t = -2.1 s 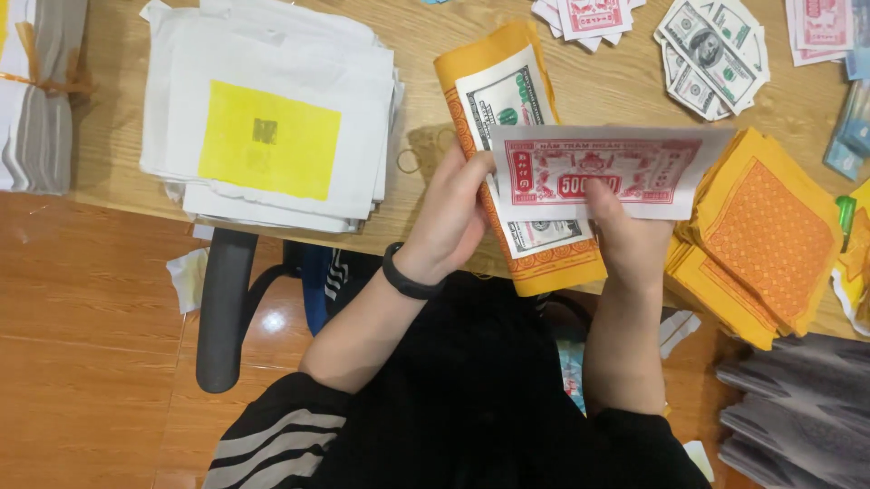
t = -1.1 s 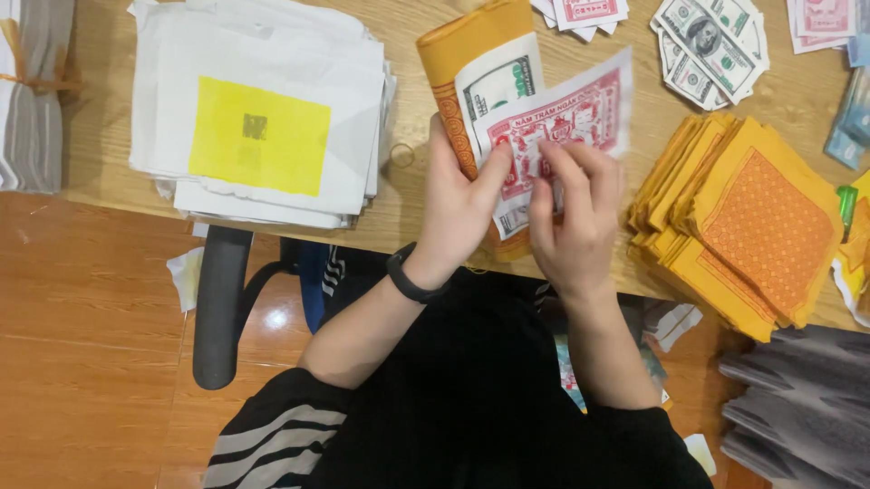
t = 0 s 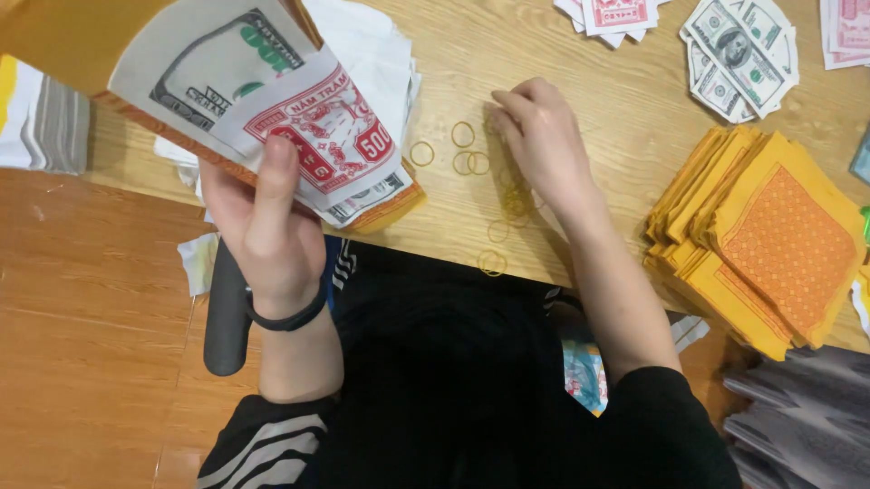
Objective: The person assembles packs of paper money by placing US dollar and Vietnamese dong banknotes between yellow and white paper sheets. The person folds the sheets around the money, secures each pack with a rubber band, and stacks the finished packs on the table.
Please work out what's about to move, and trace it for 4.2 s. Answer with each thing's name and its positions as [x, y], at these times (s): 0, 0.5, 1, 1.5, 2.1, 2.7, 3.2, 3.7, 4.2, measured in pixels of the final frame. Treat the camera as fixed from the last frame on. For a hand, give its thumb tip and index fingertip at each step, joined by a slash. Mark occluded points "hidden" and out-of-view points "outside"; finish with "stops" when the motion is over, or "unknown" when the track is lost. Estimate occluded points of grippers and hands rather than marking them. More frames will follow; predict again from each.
folded yellow paper pack with dollar note: [238, 102] [517, 187] [579, 239] [578, 252] [633, 193] [670, 154] [834, 166] [823, 169] outside
red 500000 dong note: [324, 132] [511, 240] [566, 286] [557, 301] [602, 246] [722, 136] [782, 198] [816, 191] outside
yellow rubber band: hidden hidden hidden hidden hidden [681, 187] [721, 159] [725, 166] hidden
left hand: [285, 142]/[237, 82] [485, 205]/[486, 180] [540, 240]/[532, 227] [536, 257]/[532, 240] [566, 213]/[548, 159] [684, 270]/[707, 243] [667, 188]/[682, 100] [678, 176]/[669, 109] [583, 167]/[596, 121]
right hand: [488, 117]/[489, 104] [517, 185]/[538, 166] [575, 253]/[558, 230] [575, 281]/[562, 295] [587, 203]/[623, 169] [655, 154]/[657, 143] [769, 141]/[765, 134] [781, 184]/[717, 166] outside

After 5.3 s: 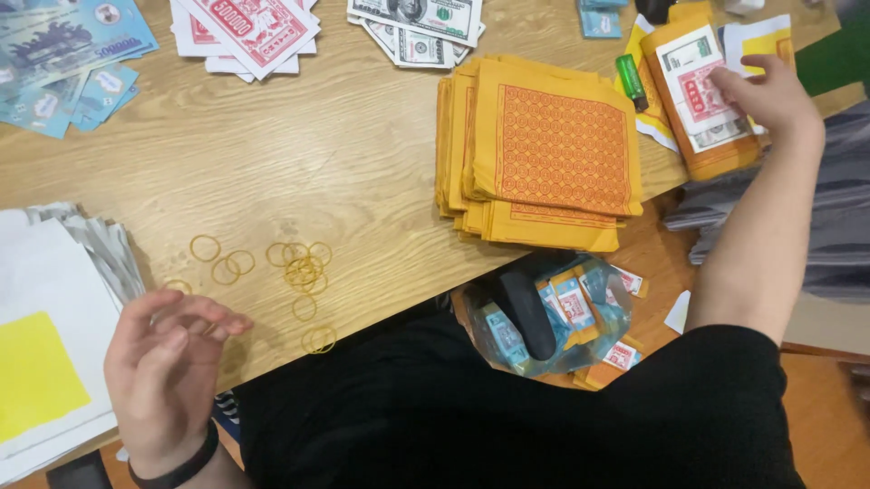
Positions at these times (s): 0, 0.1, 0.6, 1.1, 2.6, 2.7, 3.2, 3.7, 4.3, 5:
folded yellow paper pack with dollar note: [700, 92] [697, 95] [716, 74] [736, 92] hidden hidden hidden hidden hidden hidden
red 500000 dong note: [707, 92] [703, 97] [731, 74] [745, 87] hidden hidden hidden hidden hidden hidden
yellow sheets with orange pattern: [560, 143] [560, 143] [560, 143] [565, 139] [363, 136] [358, 143] [359, 150] [353, 162] [357, 169] [350, 183]
white sheets with yellow square: [20, 356] [20, 356] [20, 356] [20, 356] [20, 356] [20, 356] outside outside outside [151, 242]
left hand: [185, 336]/[178, 296] [183, 338]/[177, 300] [205, 329]/[206, 295] [313, 341]/[330, 323] [44, 430]/[22, 387] [34, 429]/[27, 376] outside [26, 430]/outside outside outside
right hand: [714, 77]/[745, 61] [688, 98]/[731, 55] [703, 106]/[750, 42] [572, 215]/[546, 164] [387, 120]/[373, 107] [380, 125]/[364, 109] [381, 127]/[375, 122] [372, 142]/[359, 131] [375, 145]/[363, 133] [377, 161]/[362, 131]

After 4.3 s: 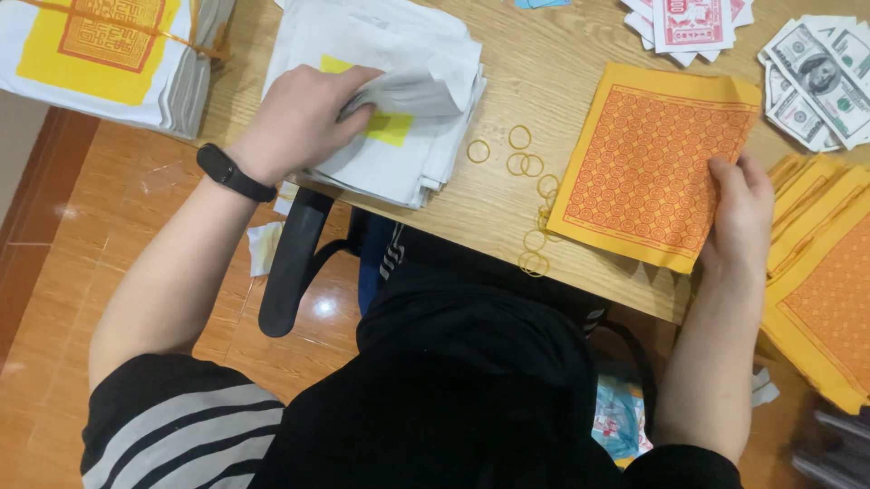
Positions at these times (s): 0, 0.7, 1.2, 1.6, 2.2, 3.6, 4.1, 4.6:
yellow sheets with orange pattern: [652, 170] [627, 176] [675, 200] [595, 252] [561, 69] [606, 269] [565, 263] [564, 213]
white sheets with yellow square: [381, 79] [618, 101] [637, 172] [646, 168] [692, 161] [624, 325] [612, 277] [605, 248]
US 100 dollar note: [820, 79] [820, 79] [820, 79] hidden hidden hidden [800, 78] hidden
left hand: [366, 111]/[380, 79] [562, 70]/[539, 82] [618, 138]/[619, 108] [619, 131]/[604, 104] [739, 88]/[730, 75] [624, 251]/[642, 251] [587, 224]/[599, 217] [589, 170]/[597, 163]
right hand: [716, 161]/[711, 146] [700, 174]/[704, 144] [716, 172]/[703, 144] [698, 169]/[714, 141] [764, 133]/[770, 81] [726, 149]/[683, 113] [795, 121]/[821, 80] unknown

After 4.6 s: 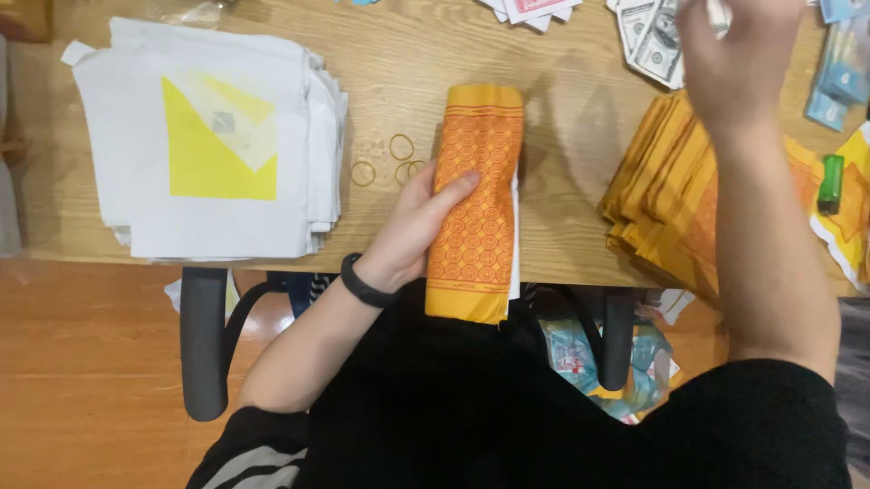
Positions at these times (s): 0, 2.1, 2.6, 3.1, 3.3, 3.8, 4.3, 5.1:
yellow sheets with orange pattern: [476, 204] [435, 222] [431, 220] [388, 157] [412, 176] [416, 176] [408, 191] [423, 158]
white sheets with yellow square: [515, 244] [466, 293] [465, 288] [432, 182] [432, 173] [438, 175] [431, 191] hidden
US 100 dollar note: hidden [411, 219] [407, 215] [352, 175] [374, 177] [393, 182] [392, 207] [418, 169]
blue dong note: hidden hidden hidden hidden [449, 185] [456, 153] hidden hidden
red 500000 dong note: outside outside outside outside outside outside outside [589, 8]
left hand: [476, 177]/[484, 163] [416, 196]/[430, 171] [410, 193]/[424, 168] [361, 157]/[365, 115] [388, 168]/[399, 135] [409, 177]/[412, 123] [391, 186]/[402, 151] [396, 152]/[381, 115]

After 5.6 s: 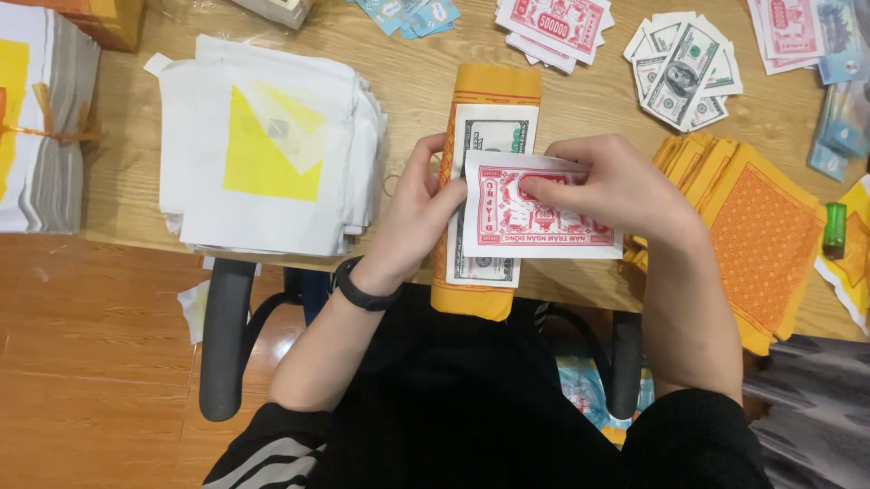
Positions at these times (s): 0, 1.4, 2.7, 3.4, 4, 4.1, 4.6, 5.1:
yellow sheets with orange pattern: [485, 190] [529, 229] [432, 185] [507, 244] [519, 230] [529, 232] [561, 187] [524, 196]
white sheets with yellow square: hidden [545, 136] [408, 63] [506, 138] [526, 150] [537, 166] [539, 144] [491, 180]
US 100 dollar note: [491, 170] [518, 235] [428, 202] [493, 253] [501, 248] [507, 251] hidden hidden
red 500000 dong note: [541, 206] [521, 245] [447, 208] [509, 264] [515, 258] [517, 256] [536, 220] [561, 172]
yellow rubber band: hidden hidden [490, 218] [533, 226] [581, 235] hidden hidden hidden
left hand: [466, 179]/[464, 136] [518, 233]/[508, 183] [405, 186]/[406, 146] [490, 230]/[502, 215] [489, 237]/[497, 198] [491, 239]/[498, 197] [576, 249]/[568, 228] [561, 310]/[574, 276]
right hand: [534, 193]/[541, 189] [554, 227]/[536, 207] [501, 216]/[501, 210] [523, 227]/[509, 222] [552, 243]/[558, 208] [534, 252]/[548, 216] [567, 211]/[579, 207] [556, 200]/[560, 190]

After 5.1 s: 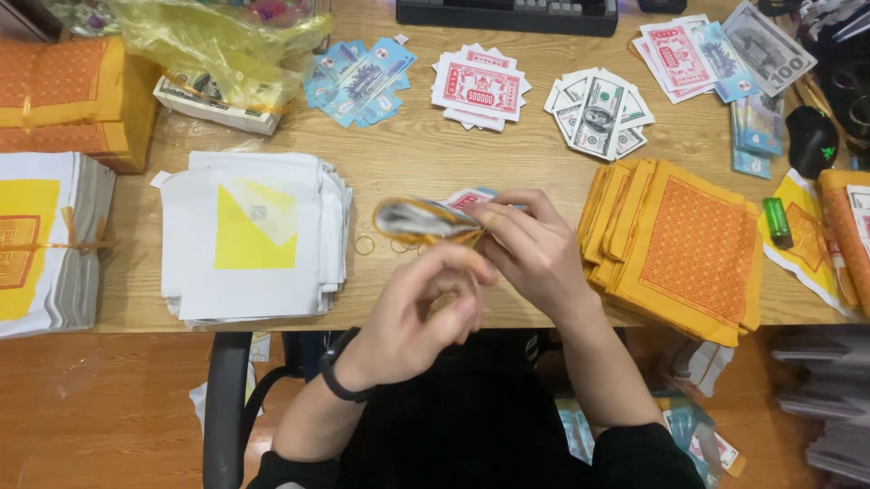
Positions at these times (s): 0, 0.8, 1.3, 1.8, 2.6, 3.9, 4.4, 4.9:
yellow sheets with orange pattern: [435, 221] [509, 204] [488, 196] [453, 224] outside [806, 229] hidden hidden
US 100 dollar note: hidden [500, 220] [483, 212] [450, 242] outside hidden hidden hidden
red 500000 dong note: [469, 201] [503, 235] [486, 221] [468, 249] outside [808, 227] hidden hidden
yellow rubber band: hidden [506, 205] [481, 209] [463, 249] hidden hidden hidden hidden
left hand: [472, 304]/[482, 276] [464, 238]/[448, 191] [443, 219]/[432, 188] [422, 202]/[402, 194] [418, 214]/[438, 211] [221, 233]/[186, 197] [226, 240]/[212, 219] [224, 238]/[183, 223]
right hand: [476, 225]/[474, 216] [524, 196]/[537, 217] [503, 203]/[501, 238] [485, 228]/[478, 233] outside [745, 236]/[755, 270] unknown

